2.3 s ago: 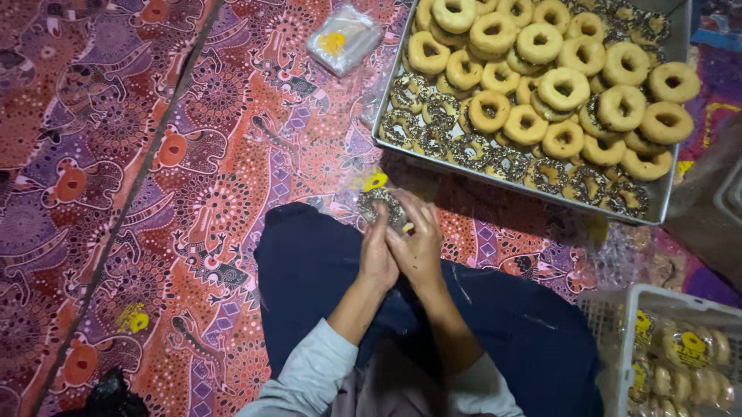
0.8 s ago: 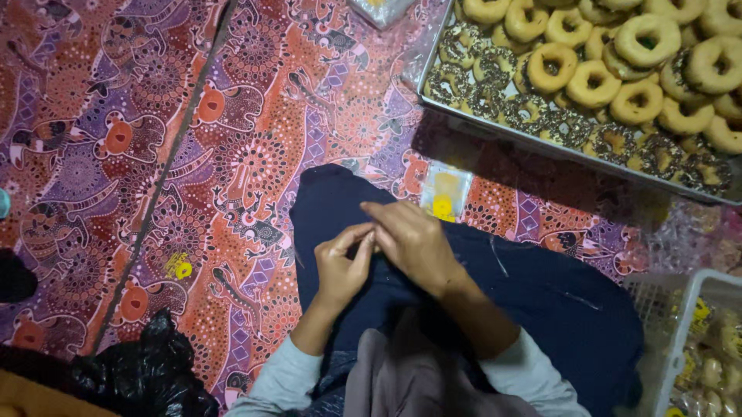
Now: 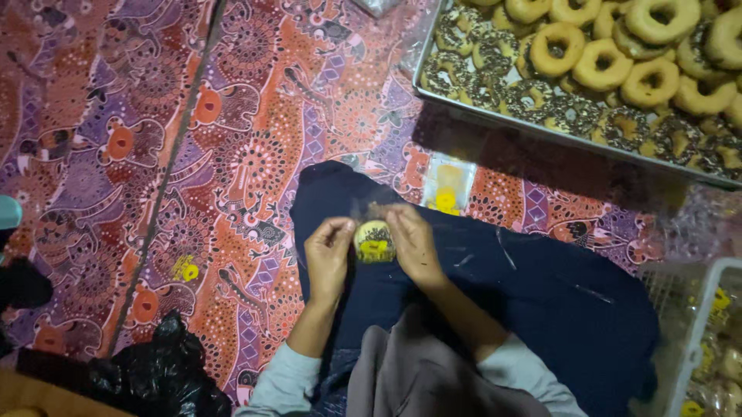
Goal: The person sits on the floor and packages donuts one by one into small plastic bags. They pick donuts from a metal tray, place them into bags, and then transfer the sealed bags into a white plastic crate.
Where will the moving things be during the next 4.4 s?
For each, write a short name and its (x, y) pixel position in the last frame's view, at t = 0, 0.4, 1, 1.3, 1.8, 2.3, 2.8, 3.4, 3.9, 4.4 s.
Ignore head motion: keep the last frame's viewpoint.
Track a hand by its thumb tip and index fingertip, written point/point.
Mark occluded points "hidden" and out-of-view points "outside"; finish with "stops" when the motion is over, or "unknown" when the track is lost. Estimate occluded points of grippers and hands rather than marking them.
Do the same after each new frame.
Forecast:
sprinkled donut in clear bag: (374, 241) (380, 221) (497, 200) (506, 212) stops
chocolate sprinkled donut: (558, 49) (558, 49) (558, 49) (558, 49) (558, 49) (558, 49) (555, 48) (432, 164) (431, 173) (375, 222)
clear bag with yellow logo: hidden hidden (448, 179) (455, 179) (475, 171) (449, 152) (410, 144) (421, 153) (424, 168) (376, 219)
left hand: (350, 221)/(355, 222) (362, 225)/(359, 230) (443, 181)/(447, 176) (447, 184)/(451, 177) (463, 158)/(458, 142) (439, 145)/(425, 121) (381, 126)/(400, 123) (374, 139)/(405, 109) (445, 192)/(444, 184) (357, 221)/(359, 213)
right hand: (392, 210)/(377, 207) (401, 222)/(404, 225) (501, 179)/(512, 169) (482, 163)/(495, 157) (492, 171)/(498, 153) (467, 185)/(459, 163) (528, 57)/(587, 25) (433, 188)/(457, 152) (442, 186)/(448, 161) (394, 225)/(396, 207)

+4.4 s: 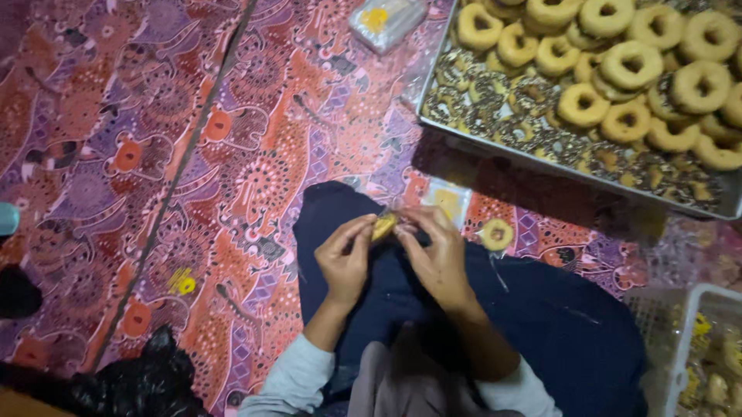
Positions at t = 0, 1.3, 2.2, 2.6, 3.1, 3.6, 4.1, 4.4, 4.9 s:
sprinkled donut in clear bag: (496, 234) (496, 234) (496, 234) (496, 234) (502, 223) (524, 229) (618, 335) outside (734, 407)
chocolate sprinkled donut: (384, 226) (374, 257) (362, 211) (450, 228) (492, 218) (527, 222) (621, 332) outside (737, 405)
clear bag with yellow logo: (385, 224) (373, 255) (359, 209) (448, 227) (488, 219) (524, 222) (617, 331) outside (735, 405)
clear bag with yellow logo: hidden hidden hidden hidden hidden hidden hidden (484, 199) (468, 193)
left hand: (366, 225)/(369, 218) (351, 228)/(362, 223) (328, 218)/(332, 227) (429, 231)/(430, 229) (492, 219)/(493, 211) (521, 234)/(514, 212) (590, 337)/(634, 331) (492, 200)/(493, 189) (475, 202)/(476, 198)
right hand: (402, 230)/(404, 213) (395, 237)/(380, 229) (386, 197)/(393, 204) (460, 229)/(462, 212) (520, 206)/(517, 206) (549, 248)/(561, 234) (638, 329)/(624, 305) outside (647, 284)/(664, 273)

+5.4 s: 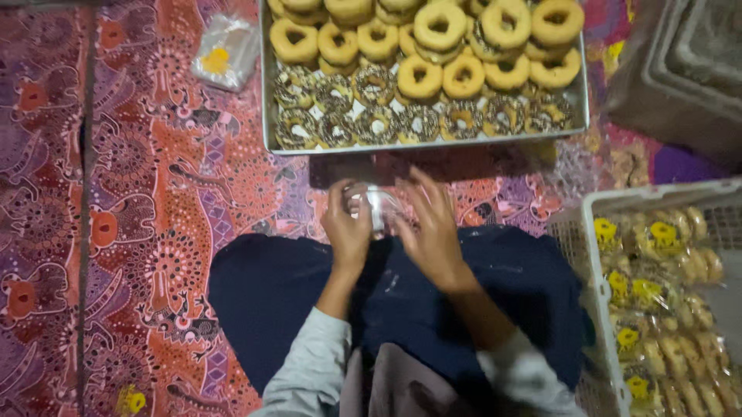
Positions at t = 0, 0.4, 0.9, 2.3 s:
chocolate sprinkled donut: (441, 24) (441, 24) (439, 49) (343, 199)
clear bag with yellow logo: (373, 208) (375, 174) (333, 155) (337, 203)
left hand: (363, 194)/(356, 178) (369, 189)/(339, 157) (310, 134)/(303, 125) (380, 277)/(364, 247)
right hand: (402, 217)/(406, 197) (393, 209)/(381, 183) (419, 63)/(455, 4) (354, 224)/(353, 189)

